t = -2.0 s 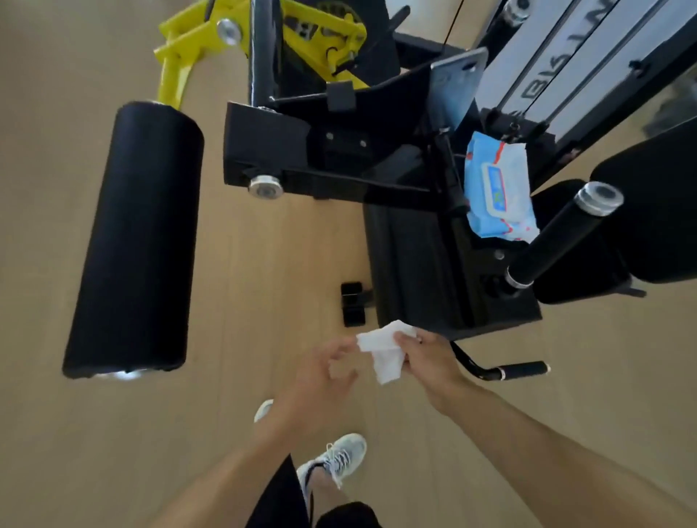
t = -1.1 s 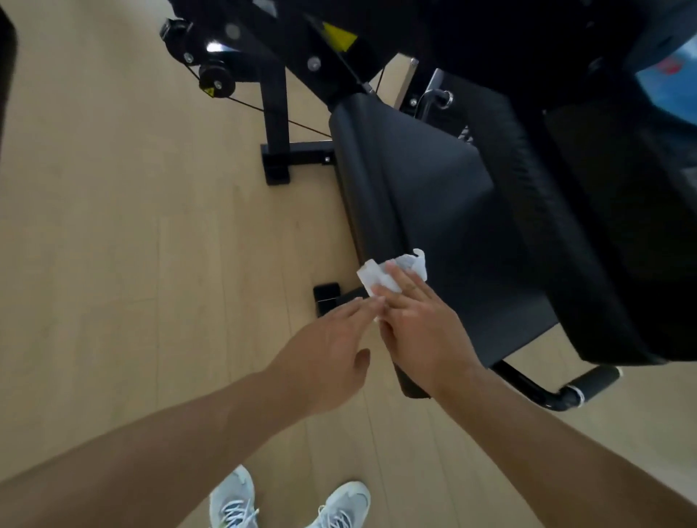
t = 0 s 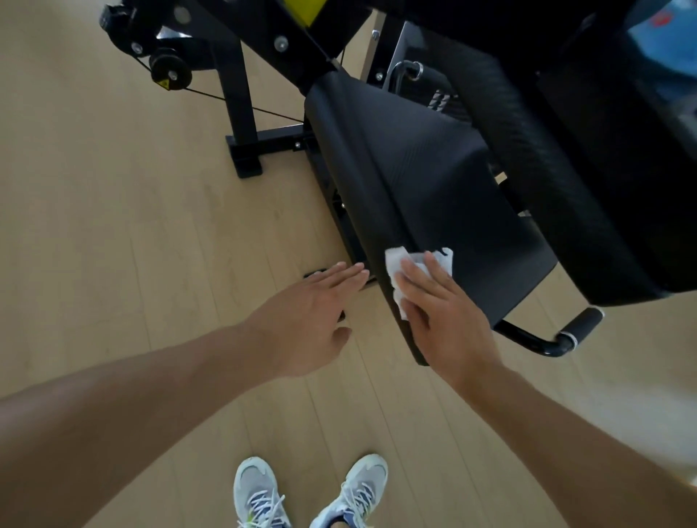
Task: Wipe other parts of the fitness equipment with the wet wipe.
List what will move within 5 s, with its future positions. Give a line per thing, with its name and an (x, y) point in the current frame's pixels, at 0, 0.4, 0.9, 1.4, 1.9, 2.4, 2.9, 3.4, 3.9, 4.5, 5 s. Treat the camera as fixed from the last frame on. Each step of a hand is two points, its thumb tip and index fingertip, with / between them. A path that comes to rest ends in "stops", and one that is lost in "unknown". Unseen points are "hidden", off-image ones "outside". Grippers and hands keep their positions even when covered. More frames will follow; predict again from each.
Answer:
white wet wipe: (418, 272) (409, 221) (382, 239) (360, 175) (372, 218) (355, 167) (327, 171) (327, 109) (325, 85) (328, 137) (319, 94)
left hand: (353, 320)/(371, 256) (350, 310)/(365, 254) (344, 287)/(355, 230) (337, 271)/(345, 211) (336, 261)/(340, 201) (330, 250)/(332, 191) (319, 242)/(323, 180) (313, 228)/(310, 167) (309, 224)/(306, 164) (305, 224)/(300, 163) (308, 226)/(307, 165)
right hand: (405, 301)/(395, 272) (393, 231)/(399, 196) (387, 280)/(367, 245) (357, 191)/(340, 162) (375, 252)/(358, 227) (359, 196)/(352, 182) (337, 191)/(323, 174) (334, 137)/(324, 106) (327, 115)/(325, 66) (325, 151)/(324, 151) (328, 134)/(313, 90)

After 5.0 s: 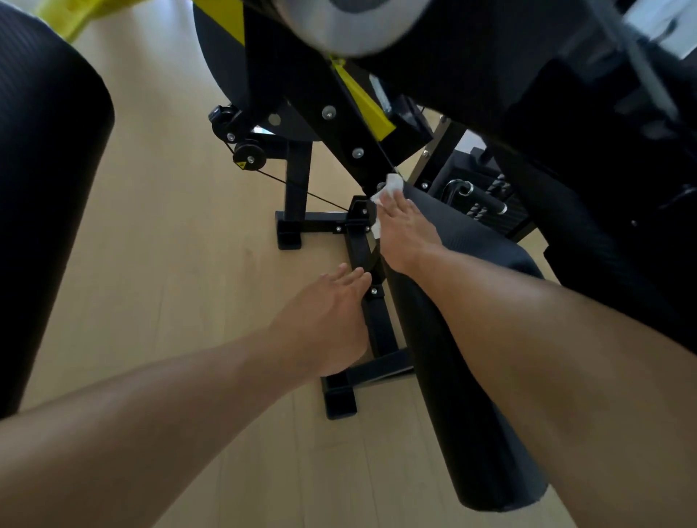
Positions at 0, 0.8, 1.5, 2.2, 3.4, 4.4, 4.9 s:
white wet wipe: (387, 197) (425, 296) outside hidden hidden outside outside
left hand: (366, 318)/(374, 258) (380, 366)/(394, 306) outside/(411, 484) unknown
right hand: (389, 231)/(381, 193) (424, 343)/(414, 296) outside/(497, 523) unknown

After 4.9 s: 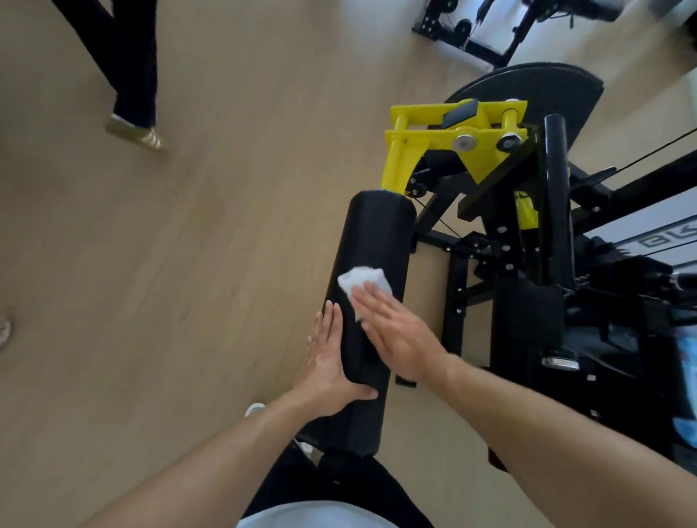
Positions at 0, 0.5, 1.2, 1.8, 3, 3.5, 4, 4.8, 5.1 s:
white wet wipe: (365, 285) (377, 207) (344, 293) (368, 232) (326, 414) (342, 430) (333, 433) (365, 390) (340, 356)
left hand: (377, 390)/(330, 304) (376, 388)/(332, 302) (378, 388)/(325, 306) (381, 386)/(323, 307) (330, 417)/(327, 402) (325, 403)/(335, 407) (320, 402)/(330, 402) (301, 382)/(307, 379) (369, 452)/(325, 360)
right hand: (367, 320)/(358, 291) (371, 229)/(366, 212) (368, 325)/(341, 313) (367, 256)/(358, 235) (345, 419)/(336, 410) (357, 419)/(360, 424) (347, 425)/(344, 430) (383, 391)/(386, 371) (348, 391)/(347, 357)

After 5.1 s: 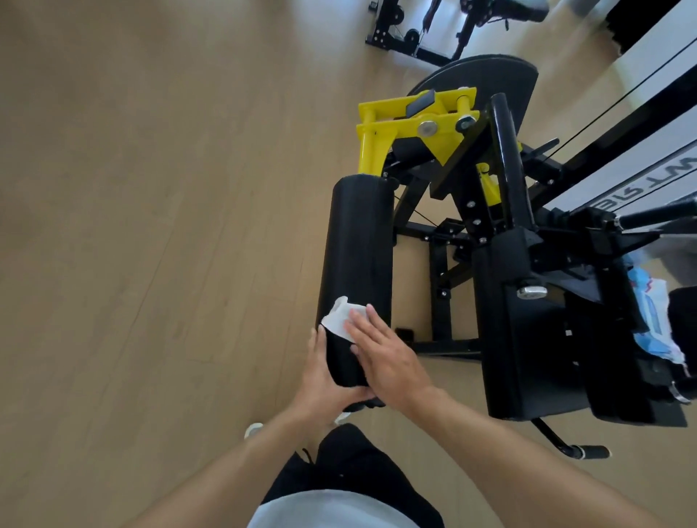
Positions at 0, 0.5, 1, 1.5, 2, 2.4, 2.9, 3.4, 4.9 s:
white wet wipe: (344, 319) (337, 261) (362, 221) (357, 191) (351, 191) (343, 250) (332, 345) (344, 235) (357, 310)
left hand: (382, 393)/(331, 327) (386, 329)/(317, 286) (386, 318)/(316, 278) (385, 318)/(319, 280) (386, 323)/(321, 281) (382, 383)/(316, 315) (370, 427)/(311, 341) (391, 343)/(316, 306) (374, 403)/(314, 364)
right hand: (356, 348)/(350, 320) (359, 263)/(347, 258) (356, 256)/(359, 257) (356, 212)/(350, 207) (361, 208)/(350, 201) (357, 273)/(342, 262) (350, 370)/(336, 363) (367, 239)/(339, 236) (374, 323)/(358, 312)

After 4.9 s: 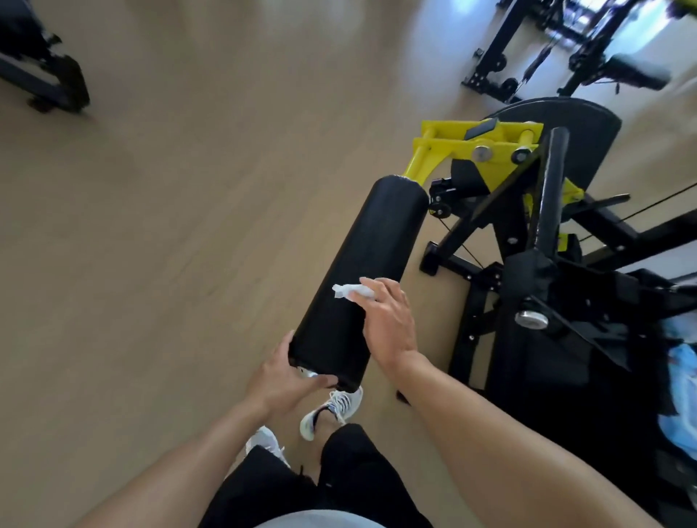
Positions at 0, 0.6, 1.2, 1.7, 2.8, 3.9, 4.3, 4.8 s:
white wet wipe: (353, 292) (380, 259) (376, 216) (377, 221) (321, 323) (357, 233) (365, 210) (393, 179)
left hand: (337, 379)/(298, 330) (358, 368)/(304, 309) (348, 368)/(304, 309) (344, 368)/(302, 310) (342, 368)/(306, 319) (374, 338)/(318, 289) (384, 313)/(331, 265) (378, 309)/(329, 263)
right hand: (365, 310)/(352, 294) (376, 270)/(372, 260) (377, 223)/(371, 210) (381, 230)/(377, 216) (325, 329)/(317, 313) (367, 242)/(359, 234) (378, 212)/(365, 204) (403, 186)/(398, 171)

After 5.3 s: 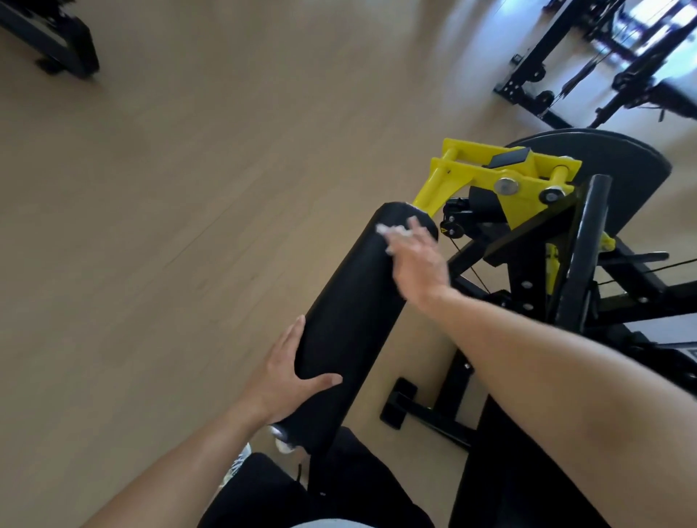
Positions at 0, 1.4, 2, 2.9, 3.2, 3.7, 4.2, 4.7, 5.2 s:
white wet wipe: (392, 232) (315, 317) (388, 247) (433, 235) (350, 288) (317, 331) (253, 390) (372, 290) (423, 253)
left hand: (342, 375)/(300, 312) (295, 456)/(250, 365) (356, 397)/(319, 315) (357, 363)/(332, 297) (337, 354)/(315, 299) (323, 419)/(287, 331) (301, 442)/(233, 361) (311, 375)/(308, 335) (366, 301)/(342, 269)
right hand: (397, 250)/(384, 228) (332, 342)/(322, 312) (387, 267)/(394, 243) (425, 245)/(437, 239) (355, 307)/(351, 282) (328, 356)/(317, 331) (259, 421)/(245, 401) (360, 316)/(372, 289) (410, 258)/(428, 252)

